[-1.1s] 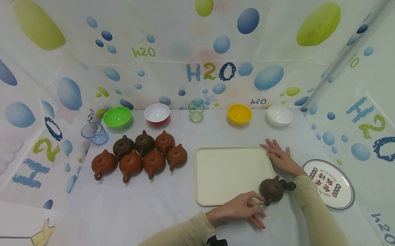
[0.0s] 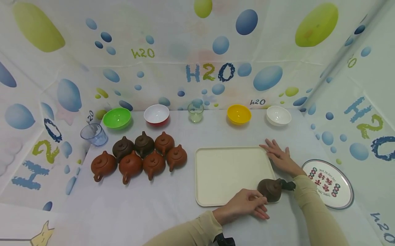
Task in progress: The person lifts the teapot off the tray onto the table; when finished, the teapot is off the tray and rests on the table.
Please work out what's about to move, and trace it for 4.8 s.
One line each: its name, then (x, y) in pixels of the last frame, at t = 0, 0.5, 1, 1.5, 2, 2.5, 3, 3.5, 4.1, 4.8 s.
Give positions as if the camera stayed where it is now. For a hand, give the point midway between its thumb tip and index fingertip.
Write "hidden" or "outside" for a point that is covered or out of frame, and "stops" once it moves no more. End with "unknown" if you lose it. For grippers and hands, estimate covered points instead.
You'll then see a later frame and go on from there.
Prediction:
dark brown clay teapot: (270, 190) (270, 190) (269, 190) (269, 189) (269, 189) (259, 181) (254, 176) (219, 176) (183, 172) (103, 175)
left hand: (263, 203) (264, 202) (262, 201) (262, 201) (262, 201) (250, 194) (241, 188) (205, 188) (170, 186) (90, 192)

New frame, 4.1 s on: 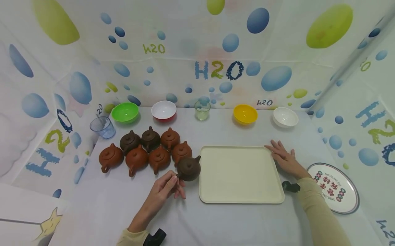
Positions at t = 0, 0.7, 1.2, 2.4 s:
dark brown clay teapot: (188, 169) (111, 167) (112, 174) (117, 174)
left hand: (175, 181) (97, 183) (101, 187) (107, 185)

